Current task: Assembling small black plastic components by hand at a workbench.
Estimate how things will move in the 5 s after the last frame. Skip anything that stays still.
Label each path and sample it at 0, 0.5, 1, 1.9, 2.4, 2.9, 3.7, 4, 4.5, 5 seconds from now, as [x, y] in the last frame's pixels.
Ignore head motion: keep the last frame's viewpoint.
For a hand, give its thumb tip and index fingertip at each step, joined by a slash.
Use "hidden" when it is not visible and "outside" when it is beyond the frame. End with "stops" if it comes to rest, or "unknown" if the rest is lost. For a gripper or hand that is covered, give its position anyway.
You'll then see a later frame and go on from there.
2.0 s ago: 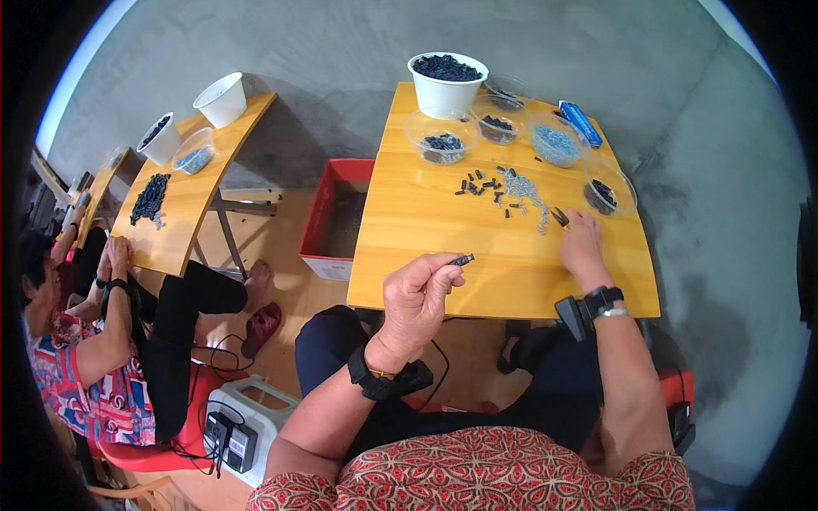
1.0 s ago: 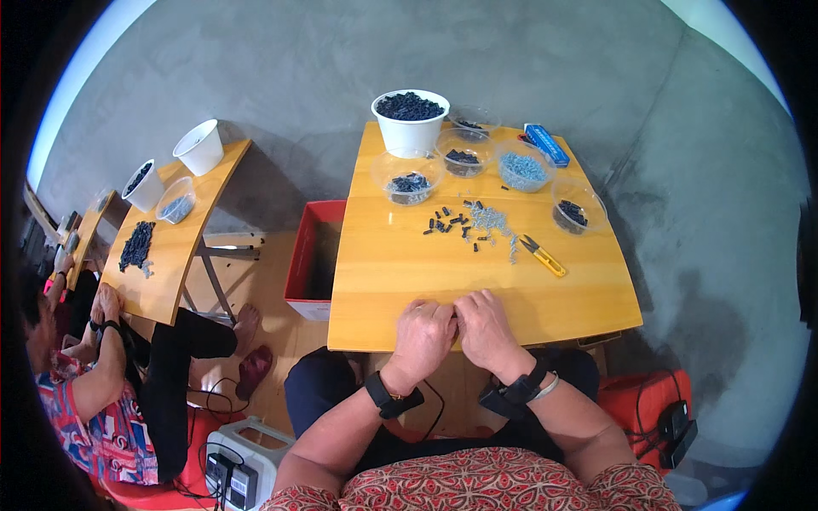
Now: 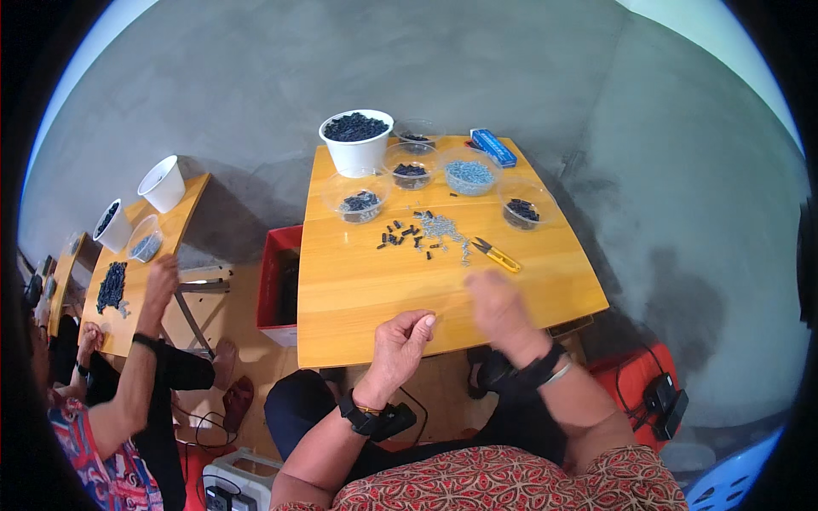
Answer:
small black plastic housing: hidden hidden hidden hidden hidden hidden [458, 264] [464, 273] [457, 301] [459, 295]
left hand: [430, 320]/[434, 320] [439, 339]/[443, 334] [455, 362]/[461, 353] [460, 367]/[464, 359] [467, 361]/[472, 352] [460, 327]/[465, 317] [449, 270]/[454, 262] [455, 279]/[460, 270] [453, 305]/[457, 297] [454, 301]/[457, 291]
right hand: [479, 291]/[472, 284] [484, 224]/[485, 223] [470, 230]/[477, 228] [493, 221]/[496, 219] [466, 214]/[469, 211] [489, 211]/[490, 208] [472, 258]/[468, 256] [484, 272]/[481, 264] [468, 296]/[468, 295] [491, 228]/[496, 229]

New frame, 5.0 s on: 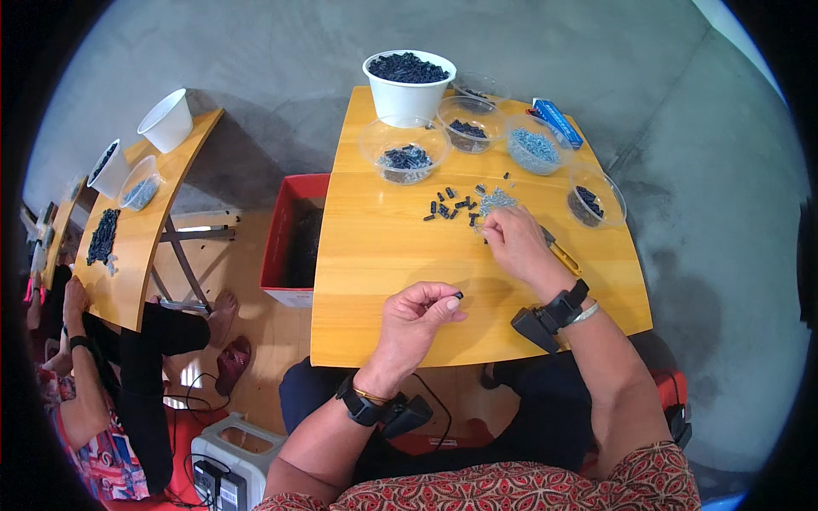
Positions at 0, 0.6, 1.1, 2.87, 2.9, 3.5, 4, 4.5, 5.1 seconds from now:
small black plastic housing: [458, 295] [459, 289] [460, 267] [461, 274] [461, 273] [455, 272] [450, 271] [454, 269] [459, 274]
small black plastic plug: [486, 240] [486, 240] [486, 240] [486, 240] [486, 240] [486, 240] [486, 250] [487, 259] [475, 270]
tiny grey insert: hidden [485, 231] [484, 252] [466, 271] [466, 270] hidden hidden hidden hidden
left hand: [453, 301]/[456, 292] [453, 292]/[458, 286] [454, 271]/[460, 264] [455, 280]/[460, 271] [454, 279]/[459, 271] [449, 278]/[453, 276] [443, 272]/[448, 269] [447, 273]/[454, 265] [451, 277]/[457, 268]
right hand: [490, 228]/[495, 230] [488, 236]/[493, 235] [488, 250]/[484, 244] [472, 276]/[472, 272] [471, 277]/[471, 272] [456, 306]/[459, 260] [494, 231]/[498, 222] [492, 256]/[489, 254] [486, 269]/[478, 265]

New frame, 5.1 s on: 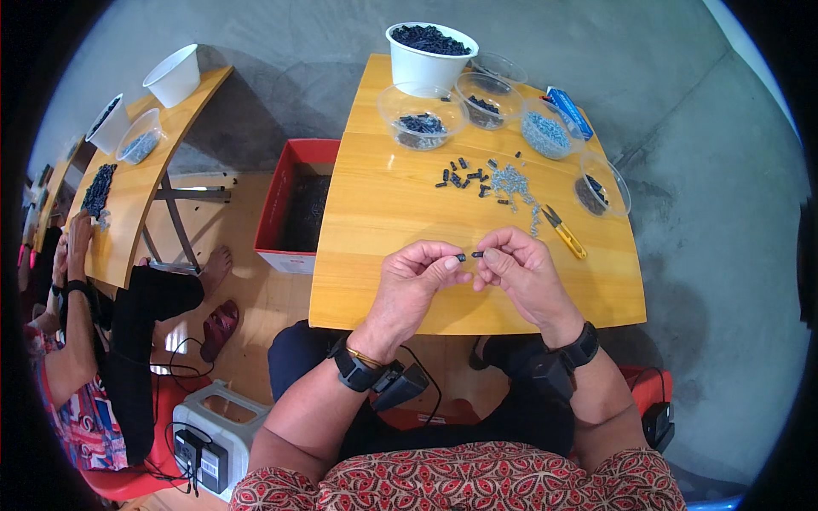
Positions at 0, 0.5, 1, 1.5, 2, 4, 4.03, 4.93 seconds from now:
small black plastic housing: [460, 258] [462, 260] [464, 272] [466, 267] [460, 261] [448, 249] [450, 250] [482, 263]
small black plastic plug: [478, 254] [472, 260] [471, 272] [473, 266] [468, 267] hidden hidden [492, 259]
left hand: [452, 261]/[458, 252] [455, 265]/[462, 254] [456, 272]/[464, 267] [458, 266]/[464, 262] [462, 269]/[467, 258] [452, 253]/[455, 262] [455, 254]/[458, 263] [471, 267]/[476, 268]
right hand: [489, 254]/[481, 250] [483, 254]/[483, 257] [477, 271]/[479, 272] [489, 249]/[482, 249] [475, 278]/[478, 272] [472, 277]/[471, 259] [472, 277]/[472, 258] [500, 266]/[499, 246]

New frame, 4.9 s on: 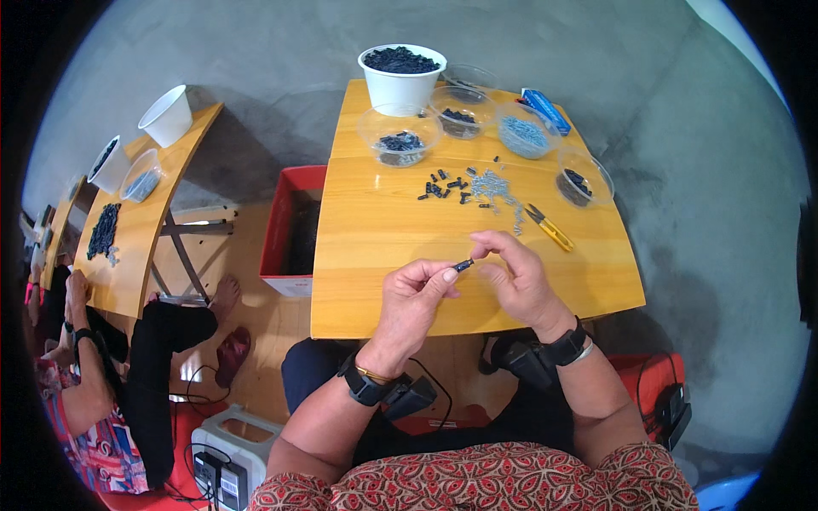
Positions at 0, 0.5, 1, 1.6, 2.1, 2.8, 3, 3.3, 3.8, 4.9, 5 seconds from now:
small black plastic housing: [460, 267] [571, 179] hidden hidden hidden hidden hidden hidden hidden hidden hidden
small black plastic housing: hidden hidden hidden hidden hidden [435, 272] [432, 269] [429, 266] [426, 254] stops
left hand: [450, 272]/[455, 273] [448, 273]/[456, 271] [422, 264]/[432, 263] [424, 269]/[433, 268] [439, 278]/[445, 271] [430, 272]/[435, 266] [425, 269]/[431, 261] [421, 267]/[429, 259] [419, 258]/[427, 247] stops
right hand: [477, 268]/[473, 249] [580, 161]/[580, 155] [460, 185]/[459, 184] [456, 183]/[458, 180] [451, 286]/[451, 276] [480, 212]/[481, 212] [478, 206]/[477, 207] [480, 202]/[480, 202] [455, 242]/[452, 237] [463, 244]/[457, 238] [464, 244]/[460, 237]

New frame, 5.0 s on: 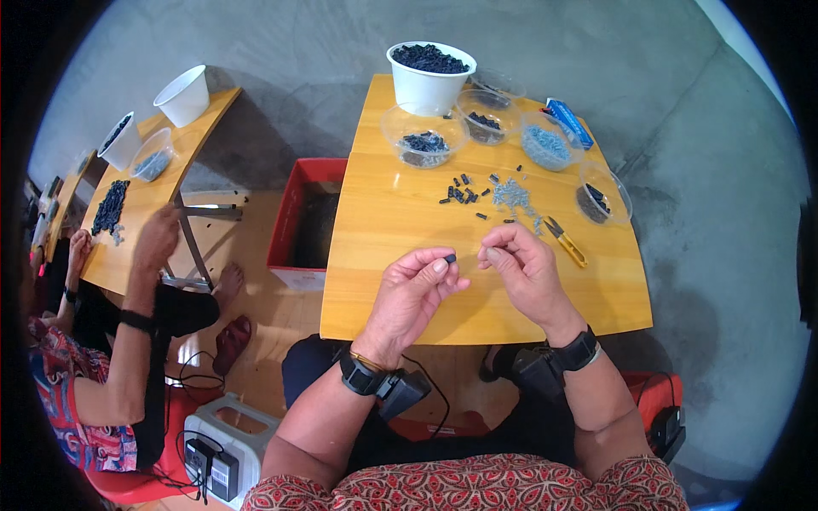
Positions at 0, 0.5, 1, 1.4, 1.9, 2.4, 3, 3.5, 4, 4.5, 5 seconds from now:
small black plastic housing: [450, 258] [453, 261] [458, 266] [464, 273] [466, 278] [466, 272] [464, 274] [453, 267] [459, 268] [463, 272] [466, 276]
small black plastic plug: [509, 220] [509, 220] [509, 220] [509, 220] [509, 220] [509, 220] [509, 220] [494, 241] [477, 267] [473, 272] [470, 276]
tiny grey insert: [484, 252] [461, 264] [474, 260] hidden hidden hidden hidden hidden hidden hidden hidden
left hand: [441, 263]/[451, 252] [454, 270]/[459, 254] [461, 276]/[465, 263] [463, 281]/[465, 273] [465, 282]/[469, 277] [465, 279]/[469, 271] [462, 282]/[467, 274] [452, 275]/[460, 266] [454, 272]/[462, 261] [458, 278]/[466, 266] [462, 284]/[470, 277]
right hand: [491, 252]/[487, 245] [468, 266]/[466, 262] [483, 262]/[480, 256] [477, 268]/[473, 265] [476, 276]/[473, 272] [471, 300]/[472, 241] [520, 227]/[519, 222] [508, 228]/[509, 226] [482, 270]/[483, 266] [480, 273]/[481, 271] [476, 278]/[480, 281]

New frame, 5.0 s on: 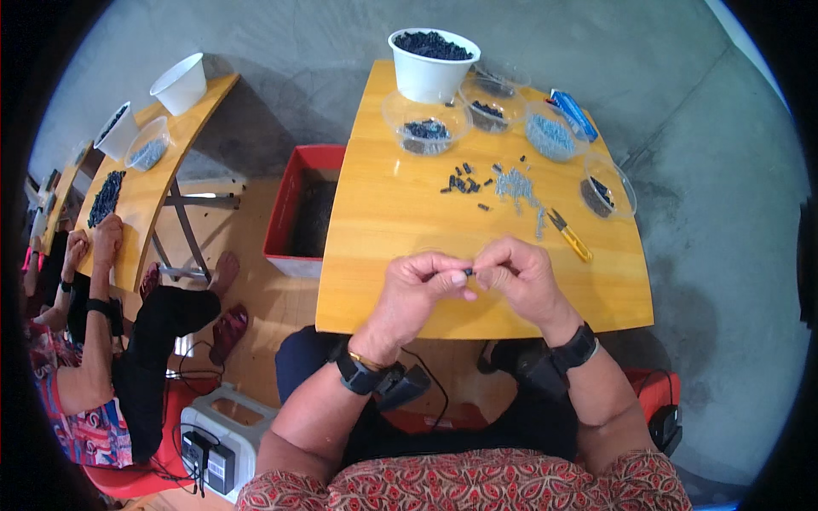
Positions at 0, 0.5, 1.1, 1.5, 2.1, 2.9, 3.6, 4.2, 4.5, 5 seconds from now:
small black plastic housing: [467, 272] [464, 272] [469, 276] [477, 291] [476, 289] [475, 286] [475, 267] [472, 288] [624, 182] hidden
left hand: [463, 281]/[471, 273] [460, 276]/[466, 270] [473, 284]/[475, 278] [472, 294]/[471, 293] [470, 298]/[468, 298] [472, 291]/[469, 295] [462, 266]/[469, 272] [468, 285]/[474, 283] [430, 232]/[446, 235] [418, 158]/[435, 159]
right hand: [478, 275]/[481, 278] [500, 264]/[497, 262] [483, 296]/[483, 289] [493, 292]/[493, 291] [473, 242]/[465, 237] [480, 237]/[474, 234] [489, 271]/[484, 260] [487, 291]/[479, 283] [628, 184]/[631, 170] [355, 470]/[355, 460]

